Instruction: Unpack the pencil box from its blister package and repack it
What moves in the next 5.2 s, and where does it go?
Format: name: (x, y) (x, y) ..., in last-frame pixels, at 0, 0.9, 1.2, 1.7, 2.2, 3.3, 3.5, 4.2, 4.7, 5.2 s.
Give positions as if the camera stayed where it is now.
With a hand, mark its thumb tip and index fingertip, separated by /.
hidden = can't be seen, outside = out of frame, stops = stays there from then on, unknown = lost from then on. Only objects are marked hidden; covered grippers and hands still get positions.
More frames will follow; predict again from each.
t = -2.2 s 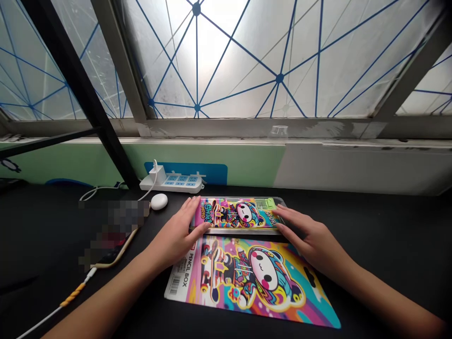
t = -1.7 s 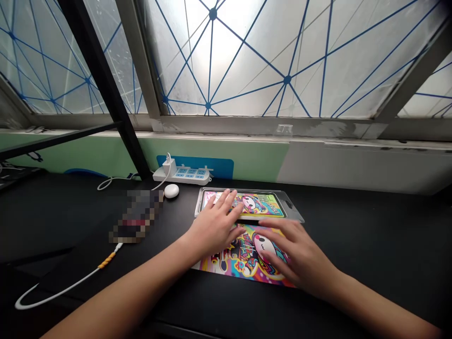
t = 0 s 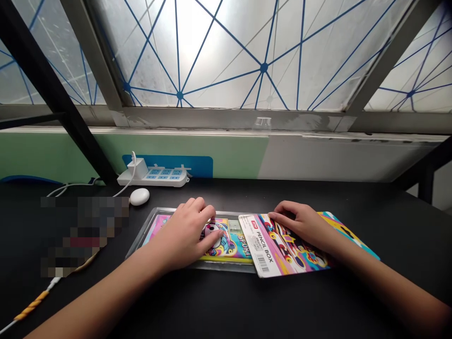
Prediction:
colorful cartoon pencil box: (201, 238) (200, 235) (199, 235) (198, 236) (200, 235) (231, 245) (228, 244) (221, 245) hidden hidden
clear plastic blister tray: (205, 241) (205, 237) (204, 236) (203, 237) (204, 237) (234, 246) (233, 246) (232, 245) (238, 245) hidden
printed cardboard backing card: (304, 244) (314, 238) (310, 239) (308, 242) (316, 238) (308, 247) (306, 247) (255, 245) (249, 243) (257, 240)
left hand: (220, 231)/(213, 226) (218, 229)/(215, 222) (219, 229)/(213, 222) (220, 229)/(213, 223) (219, 229)/(214, 223) (174, 179)/(191, 183) (157, 175)/(182, 180) (153, 176)/(177, 180) (187, 197)/(187, 189) (198, 216)/(207, 198)
right hand: (269, 213)/(275, 222) (281, 209)/(290, 216) (277, 210)/(285, 217) (276, 209)/(286, 219) (283, 207)/(293, 215) (280, 228)/(281, 223) (278, 227)/(275, 216) (202, 226)/(207, 200) (224, 224)/(226, 203) (258, 213)/(266, 222)

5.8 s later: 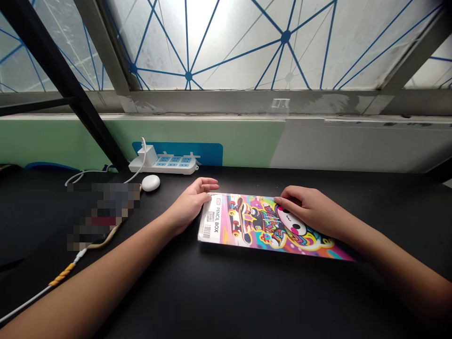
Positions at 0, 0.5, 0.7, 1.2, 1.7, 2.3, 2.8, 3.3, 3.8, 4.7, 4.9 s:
colorful cartoon pencil box: hidden hidden hidden (251, 194) (250, 193) (247, 213) (247, 206) (251, 202) (251, 214) hidden hidden
clear plastic blister tray: hidden hidden hidden (255, 194) (253, 194) (250, 216) (250, 209) (253, 202) (254, 213) hidden hidden
printed cardboard backing card: (270, 224) (266, 223) (264, 222) (258, 208) (257, 203) (253, 223) (252, 216) (255, 196) (254, 203) (247, 209) (246, 209)
left hand: (211, 200)/(216, 185) (209, 191)/(211, 183) (206, 181)/(209, 184) (191, 172)/(203, 183) (189, 173)/(197, 192) (230, 236)/(231, 199) (226, 223)/(236, 192) (237, 221)/(236, 174) (233, 216)/(234, 204) (236, 223)/(229, 203) (195, 186)/(188, 188)
right hand: (276, 199)/(284, 209) (268, 208)/(281, 206) (270, 207)/(283, 200) (282, 205)/(300, 203) (283, 208)/(295, 215) (256, 234)/(256, 240) (267, 214)/(268, 191) (271, 214)/(277, 183) (271, 220)/(275, 209) (263, 227)/(256, 210) (261, 229)/(255, 207)

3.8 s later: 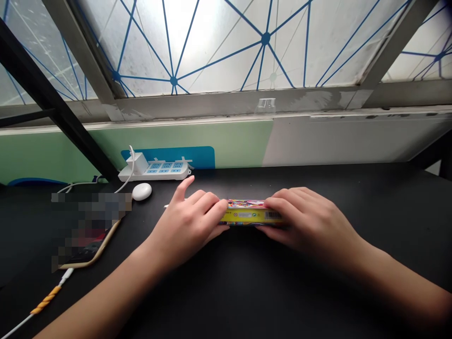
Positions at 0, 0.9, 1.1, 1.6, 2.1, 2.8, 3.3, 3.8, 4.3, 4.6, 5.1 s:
colorful cartoon pencil box: (244, 216) hidden hidden hidden hidden hidden hidden (254, 218) (238, 213) (208, 209) (191, 207)
clear plastic blister tray: (246, 215) hidden hidden hidden hidden hidden (263, 222) (259, 220) (241, 214) (212, 211) (195, 209)
printed cardboard backing card: (246, 204) (240, 211) (239, 211) (285, 218) (285, 219) (282, 219) (287, 219) (298, 218) (284, 212) (280, 216) (291, 213)
left hand: (225, 220)/(226, 207) (229, 227)/(221, 206) (187, 192)/(181, 193) (218, 202)/(215, 196) (216, 202)/(211, 190) (211, 207)/(209, 194) (209, 212)/(210, 194) (205, 212)/(204, 198) (200, 201)/(200, 189) (177, 200)/(181, 187) (170, 186)/(172, 176)
right hand: (264, 221)/(267, 209) (257, 228)/(250, 211) (255, 230)/(248, 208) (253, 242)/(242, 211) (250, 247)/(235, 211) (250, 253)/(234, 212) (257, 262)/(238, 213) (279, 254)/(255, 216) (237, 235)/(229, 205) (237, 231)/(228, 206) (263, 220)/(241, 205)

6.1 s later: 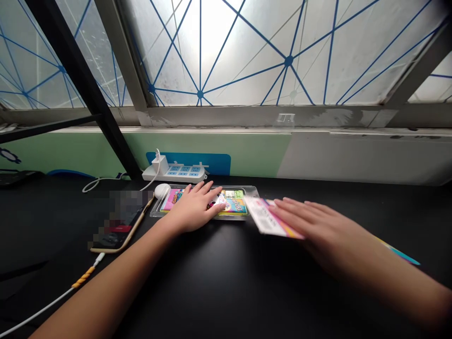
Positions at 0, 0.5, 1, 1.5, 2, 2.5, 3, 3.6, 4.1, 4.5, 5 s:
colorful cartoon pencil box: (207, 202) (237, 211) (235, 211) (236, 209) (240, 207) (239, 206) (237, 206) (245, 256) (243, 254) (248, 260) (252, 257)
clear plastic blister tray: (209, 203) (242, 213) (240, 213) (241, 211) (245, 208) stops
printed cardboard backing card: (321, 229) (261, 261) (250, 254) stops
left hand: (226, 204)/(221, 189) (235, 195)/(236, 184) (230, 214)/(229, 200) (234, 215)/(231, 198) (232, 213)/(228, 199) (231, 209)/(224, 194) (219, 205)/(215, 185) (201, 272)/(211, 251) (198, 275)/(197, 225) (199, 277)/(191, 214) (202, 267)/(189, 211)
right hand: (303, 230)/(268, 210) (207, 299)/(206, 247) (209, 284)/(200, 255) (203, 278)/(198, 250) (242, 218)/(244, 219) (260, 221)/(256, 198) (263, 214)/(264, 198) (301, 279)/(282, 275) (285, 282)/(279, 245) (298, 230)/(293, 236) (307, 255)/(288, 222)

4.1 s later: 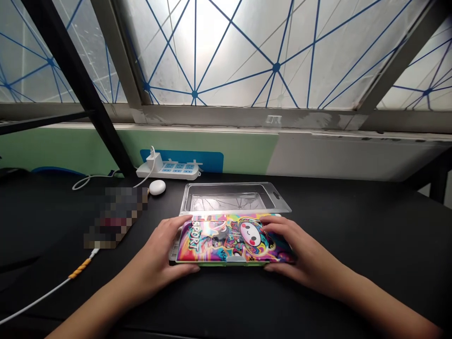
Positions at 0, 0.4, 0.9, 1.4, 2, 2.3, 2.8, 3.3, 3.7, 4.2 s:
colorful cartoon pencil box: (233, 241) (237, 245) (241, 242) (243, 245) (240, 239) (239, 239) (241, 240) (239, 243) (244, 243) (241, 237)
left hand: (192, 262)/(191, 217) (193, 264)/(185, 207) (196, 254)/(183, 205) (197, 246)/(202, 236) (196, 258)/(189, 219) (197, 258)/(189, 213) (198, 256)/(191, 209) (194, 253)/(193, 219) (188, 248)/(193, 220) (194, 258)/(188, 212)
right hand: (269, 264)/(264, 233) (280, 218)/(277, 225) (287, 239)/(273, 213) (277, 237)/(277, 225) (241, 236)/(243, 224) (233, 223)/(237, 226) (236, 215)/(240, 220) (299, 313)/(272, 255) (302, 282)/(289, 217) (289, 256)/(283, 218)

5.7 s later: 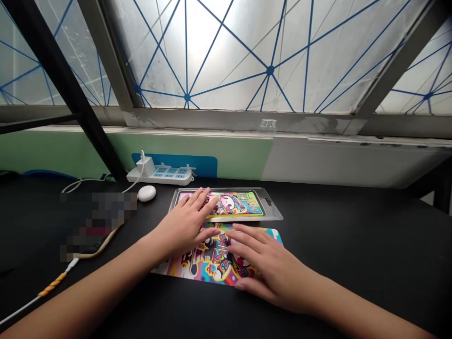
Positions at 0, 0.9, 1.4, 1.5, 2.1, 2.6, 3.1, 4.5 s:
colorful cartoon pencil box: (220, 203) (200, 204) (197, 226) (196, 228) (198, 231) (199, 231) (197, 230) (210, 237)
clear plastic blister tray: (225, 205) (202, 205) (201, 226) (200, 230) (203, 233) (205, 233) (203, 232) (215, 238)
printed cardboard backing card: (225, 254) (254, 250) (282, 247) (280, 253) (304, 244) (309, 244) (301, 245) (318, 258)
left hand: (219, 227)/(218, 198) (202, 207)/(203, 198) (212, 229)/(203, 218) (214, 234)/(206, 221) (214, 235)/(214, 215) (215, 234)/(214, 215) (214, 234)/(214, 215) (230, 246)/(230, 224)
right hand: (238, 281)/(227, 249) (270, 213)/(285, 222) (261, 219)/(264, 218) (259, 223)/(264, 224) (282, 220)/(295, 225) (285, 215)/(302, 222) (280, 218)/(295, 226) (259, 231)/(265, 225)

